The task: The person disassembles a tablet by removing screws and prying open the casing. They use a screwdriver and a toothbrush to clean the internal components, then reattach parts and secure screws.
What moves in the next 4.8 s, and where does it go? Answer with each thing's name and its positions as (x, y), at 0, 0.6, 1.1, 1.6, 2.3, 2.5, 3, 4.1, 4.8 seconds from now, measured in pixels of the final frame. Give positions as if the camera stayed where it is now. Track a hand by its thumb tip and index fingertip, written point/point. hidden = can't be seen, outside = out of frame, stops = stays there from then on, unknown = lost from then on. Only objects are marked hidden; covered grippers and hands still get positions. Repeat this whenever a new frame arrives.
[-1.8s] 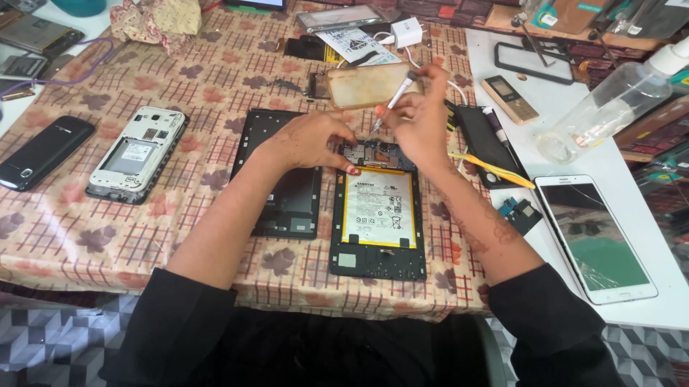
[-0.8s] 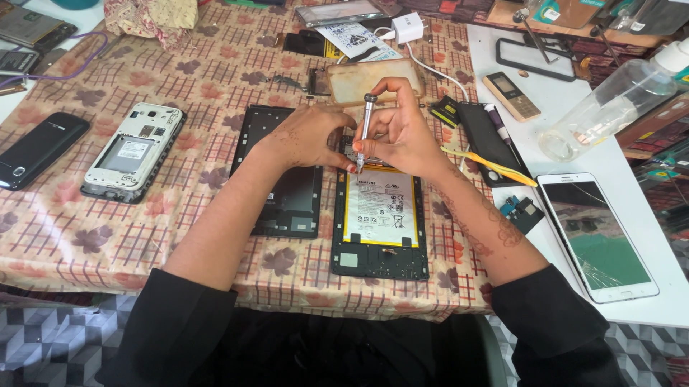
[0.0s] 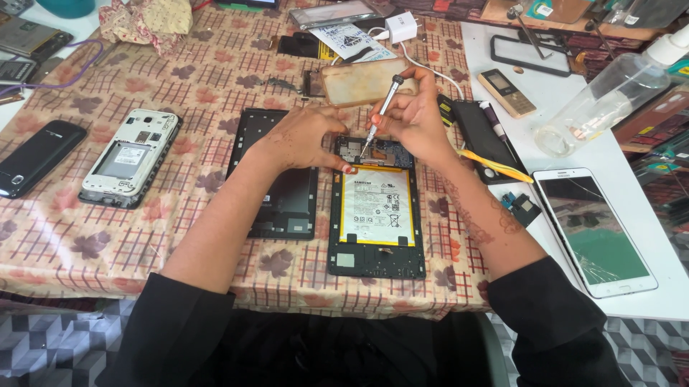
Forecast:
left hand: (346, 177)/(342, 137) (345, 176)/(343, 136) (345, 176)/(348, 141) (345, 173)/(357, 162) (346, 176)/(349, 156) (347, 176)/(347, 155) (345, 175)/(350, 155) stops

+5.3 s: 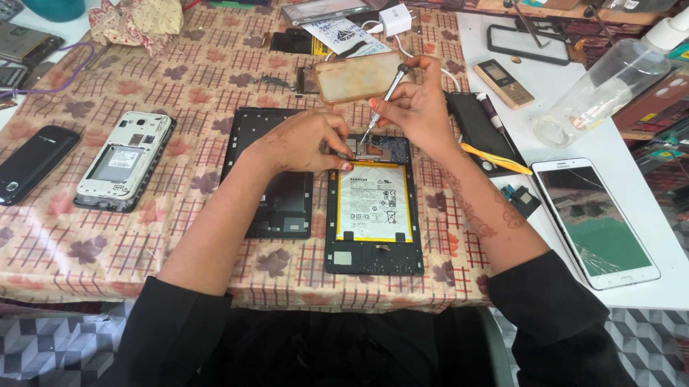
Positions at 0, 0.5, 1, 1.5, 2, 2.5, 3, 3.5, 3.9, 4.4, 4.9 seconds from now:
silver precision screwdriver: (383, 102) (388, 97) (377, 109) (373, 114) (373, 113) (364, 121) (368, 121) (361, 122) (366, 117) (366, 120) (362, 124)
right hand: (375, 100)/(405, 66) (380, 95)/(413, 59) (370, 111)/(398, 72) (364, 118)/(391, 77) (365, 117)/(393, 77) (360, 133)/(380, 95) (369, 131)/(386, 95) (357, 138)/(374, 91) (364, 132)/(378, 83) (358, 133)/(377, 84) (356, 139)/(375, 93)

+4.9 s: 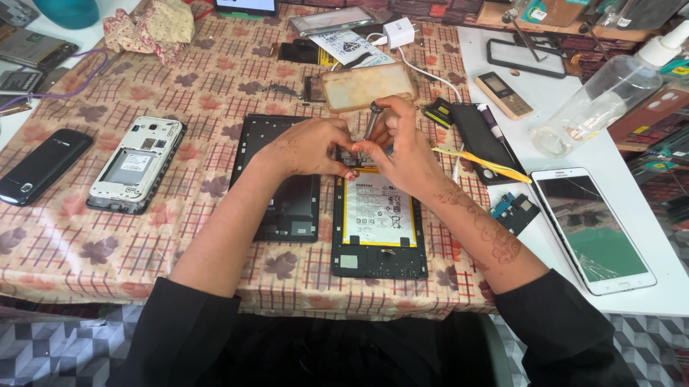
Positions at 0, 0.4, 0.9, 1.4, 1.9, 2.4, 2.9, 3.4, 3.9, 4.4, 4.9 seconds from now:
right hand: (362, 146)/(381, 101) (361, 142)/(370, 110) (368, 138)/(379, 99) (366, 136)/(379, 100) (362, 142)/(379, 102) (367, 137)/(374, 106) (357, 143)/(378, 103) (359, 138)/(372, 94) (366, 140)/(370, 90) (356, 143)/(371, 94) (366, 133)/(377, 90)

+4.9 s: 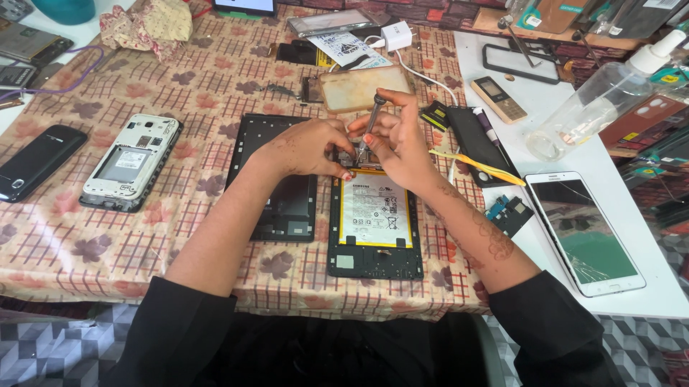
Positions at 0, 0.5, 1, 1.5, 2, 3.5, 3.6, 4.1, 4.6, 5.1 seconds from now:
opened tablet with exposed battery: (376, 211) (376, 211) (376, 211) (376, 211) (376, 211) (376, 211) (376, 211) (376, 211) (376, 211) (366, 198)
left hand: (344, 184)/(350, 158) (345, 184)/(351, 158) (345, 183)/(351, 157) (344, 184)/(351, 158) (310, 140)/(310, 129) (350, 187)/(355, 150) (350, 184)/(355, 152) (353, 180)/(351, 167) (355, 165)/(352, 160) (358, 154)/(349, 150)
right hand: (366, 136)/(378, 92) (360, 139)/(381, 95) (365, 137)/(377, 100) (365, 136)/(383, 99) (360, 138)/(378, 100) (456, 129)/(460, 115) (458, 133)/(456, 122) (456, 148)/(467, 133) (418, 131)/(429, 122) (425, 124)/(436, 112)

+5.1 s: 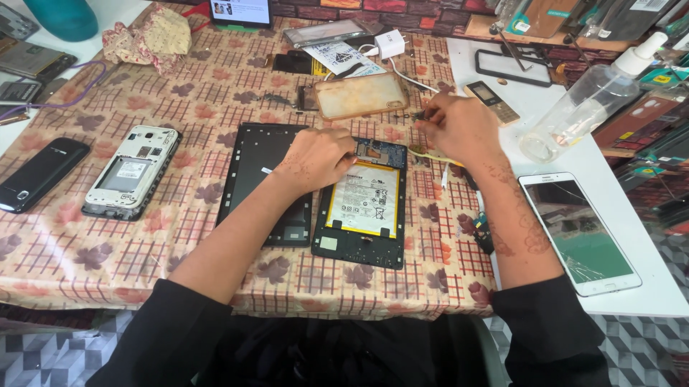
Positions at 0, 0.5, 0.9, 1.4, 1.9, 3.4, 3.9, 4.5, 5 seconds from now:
opened tablet with exposed battery: (363, 202) (363, 201) (364, 202) (367, 179) stops
yellow toothbrush: (458, 162) (458, 162) (458, 162) (458, 162) (458, 162) (416, 155) (424, 128) (379, 163) (372, 167)
black plastic inner cover piece: (486, 242) (486, 242) (486, 242) (485, 226) (416, 188) (360, 166) (364, 164) (369, 187) (367, 193)
small blue circuit board: (480, 221) (480, 221) (480, 221) (492, 215) (434, 200) (381, 180) (376, 176) (388, 175) (388, 175)
left hand: (354, 159)/(345, 155) (349, 241)/(392, 176) (361, 252)/(395, 193) (371, 221)/(388, 174) (399, 221)/(412, 168) (347, 165)/(352, 155) (345, 162)/(351, 149) (338, 183)/(348, 163) (335, 191)/(347, 168)
right hand: (418, 129)/(429, 117) (477, 168)/(482, 153) (509, 232)/(493, 184) (497, 238)/(490, 215) (437, 207)/(432, 190) (439, 151)/(442, 143) (449, 129)/(451, 128) (409, 168)/(405, 156) (403, 171)/(397, 160)

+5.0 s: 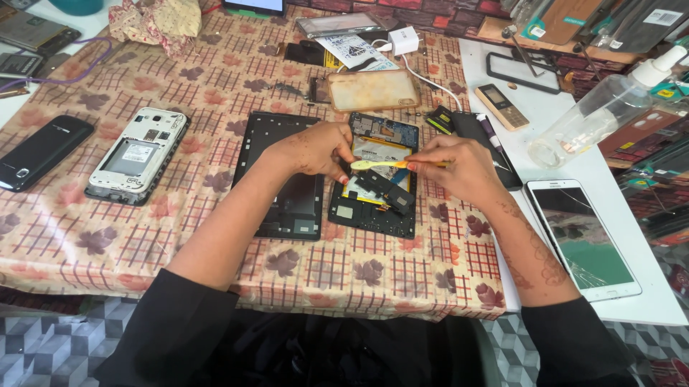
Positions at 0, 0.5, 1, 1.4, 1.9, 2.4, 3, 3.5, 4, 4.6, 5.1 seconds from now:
yellow toothbrush: (399, 164) (410, 161) (428, 179) (448, 176) (406, 149) (444, 138) (448, 137) (399, 153) (386, 175) (395, 167) (404, 189)
black plastic inner cover piece: (385, 190) (387, 186) (381, 185) (381, 185) (383, 190) (385, 195) (379, 170) (337, 113) (345, 152) (348, 158) (346, 162)
small blue circuit board: (398, 176) (398, 176) (398, 176) (398, 176) (405, 171) (429, 157) (426, 173) stops
left hand: (343, 185)/(357, 163) (350, 187)/(354, 165) (351, 185)/(356, 164) (351, 185)/(356, 162) (344, 215)/(369, 162) (354, 203)/(365, 176) (358, 169)/(343, 156) (355, 139)/(355, 102) (327, 213)/(371, 117) (326, 222)/(384, 127) (332, 208)/(373, 134)
right hand: (415, 170)/(410, 159) (425, 168)/(420, 156) (441, 183)/(433, 173) (463, 178)/(459, 168) (424, 175)/(420, 146) (450, 159)/(447, 144) (456, 149)/(447, 142) (418, 165)/(408, 149) (408, 182)/(395, 173) (417, 173)/(405, 165) (428, 194)/(413, 186)

